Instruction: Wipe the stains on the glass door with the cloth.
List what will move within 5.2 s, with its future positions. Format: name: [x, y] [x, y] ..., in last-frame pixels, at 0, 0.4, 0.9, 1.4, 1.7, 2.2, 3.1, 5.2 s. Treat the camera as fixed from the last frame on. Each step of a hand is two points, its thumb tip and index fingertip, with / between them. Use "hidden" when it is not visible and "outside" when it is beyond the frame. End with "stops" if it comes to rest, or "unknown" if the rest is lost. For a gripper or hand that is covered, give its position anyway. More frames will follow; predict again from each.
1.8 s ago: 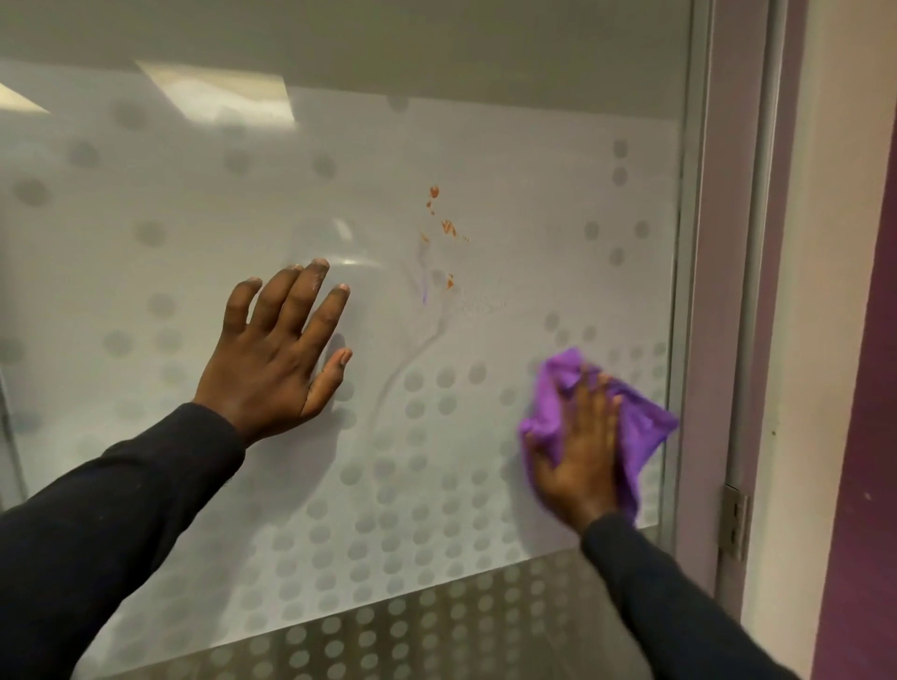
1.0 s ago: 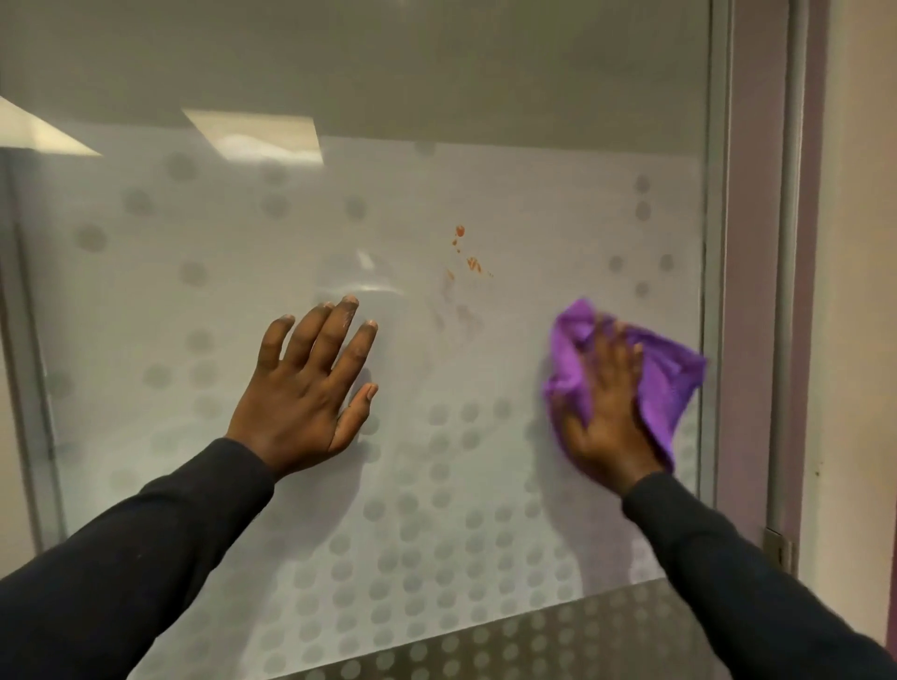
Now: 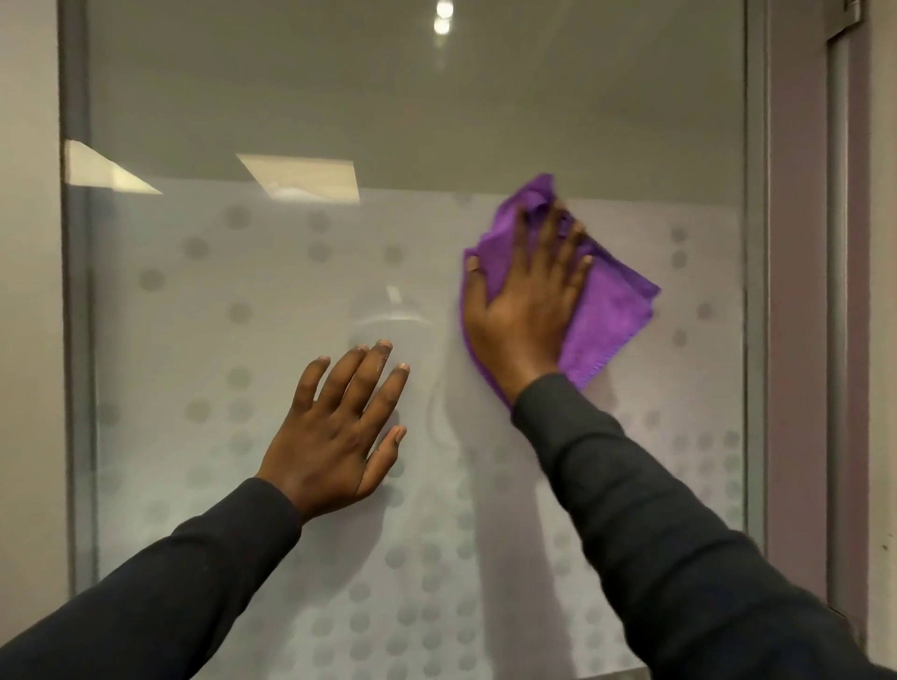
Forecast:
purple cloth: [554, 289] [560, 433] [478, 324] [474, 360] [340, 301] [235, 446] [226, 626] hidden
left hand: [393, 419]/[389, 359] [347, 445]/[349, 380] [193, 389]/[177, 317] [104, 392]/[78, 308] [77, 375]/[35, 295] stops
right hand: [473, 257]/[531, 210] [502, 466]/[497, 401] [384, 305]/[441, 248] [390, 377]/[412, 307] [239, 295]/[288, 225] [174, 477]/[161, 447] [221, 526]/[202, 521] unknown

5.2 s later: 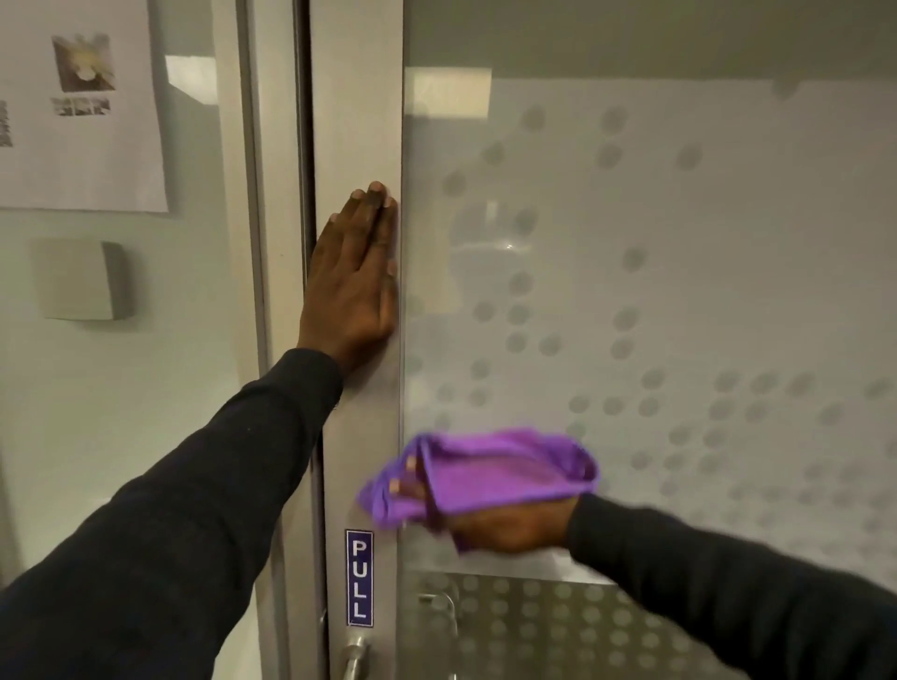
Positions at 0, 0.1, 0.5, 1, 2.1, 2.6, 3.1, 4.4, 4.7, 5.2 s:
purple cloth: hidden [498, 359] [474, 483] [556, 330] outside outside [755, 343] [450, 587] outside outside

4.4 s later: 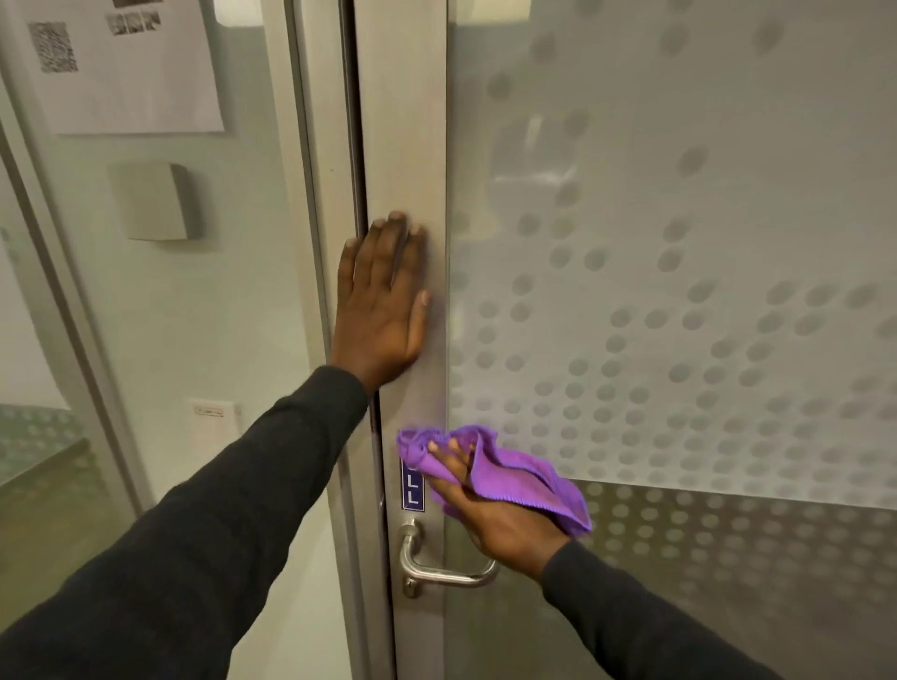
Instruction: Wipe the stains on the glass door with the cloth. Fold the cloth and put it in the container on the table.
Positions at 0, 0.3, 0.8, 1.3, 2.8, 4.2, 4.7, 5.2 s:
purple cloth: [493, 477] [502, 553] [602, 632] outside outside hidden hidden hidden
left hand: [425, 295]/[411, 229] [439, 421]/[419, 362] [644, 619]/[636, 601] [652, 626]/[650, 617] outside/[512, 661] unknown
right hand: [454, 503]/[420, 463] [506, 516]/[490, 485] [649, 537]/[587, 532] [722, 607]/[644, 631] outside unknown

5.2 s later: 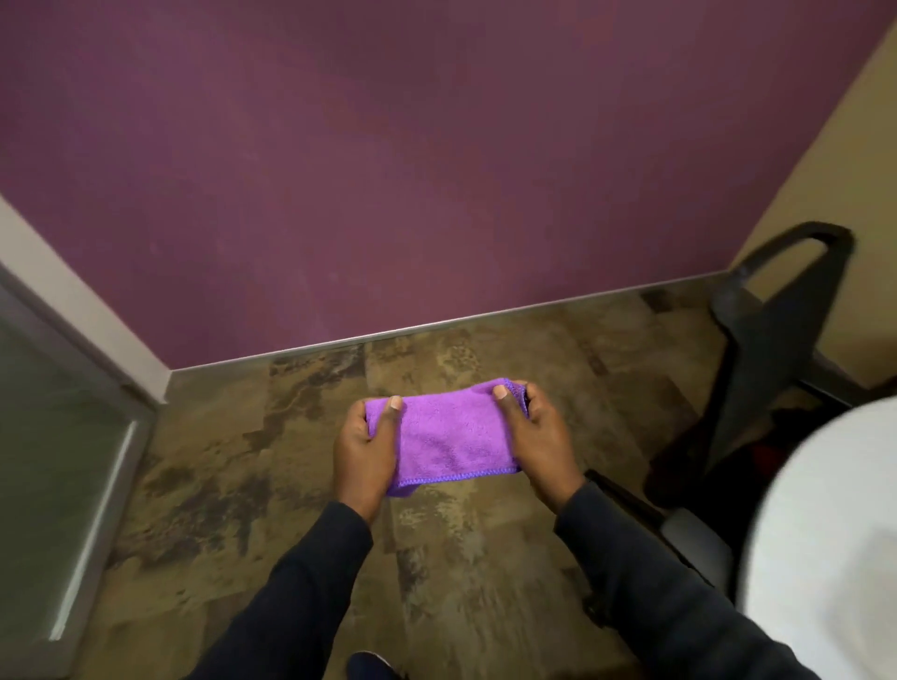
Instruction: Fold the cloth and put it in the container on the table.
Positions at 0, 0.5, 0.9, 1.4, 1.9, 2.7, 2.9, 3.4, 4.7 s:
purple cloth: [448, 436] [650, 479] [763, 513] outside outside outside stops
left hand: [396, 397]/[395, 412] [622, 442]/[607, 436] [732, 465]/[719, 448] outside outside outside outside outside outside
right hand: [499, 387]/[491, 396] [753, 454]/[730, 461] [884, 539]/[879, 526] outside outside outside outside outside outside

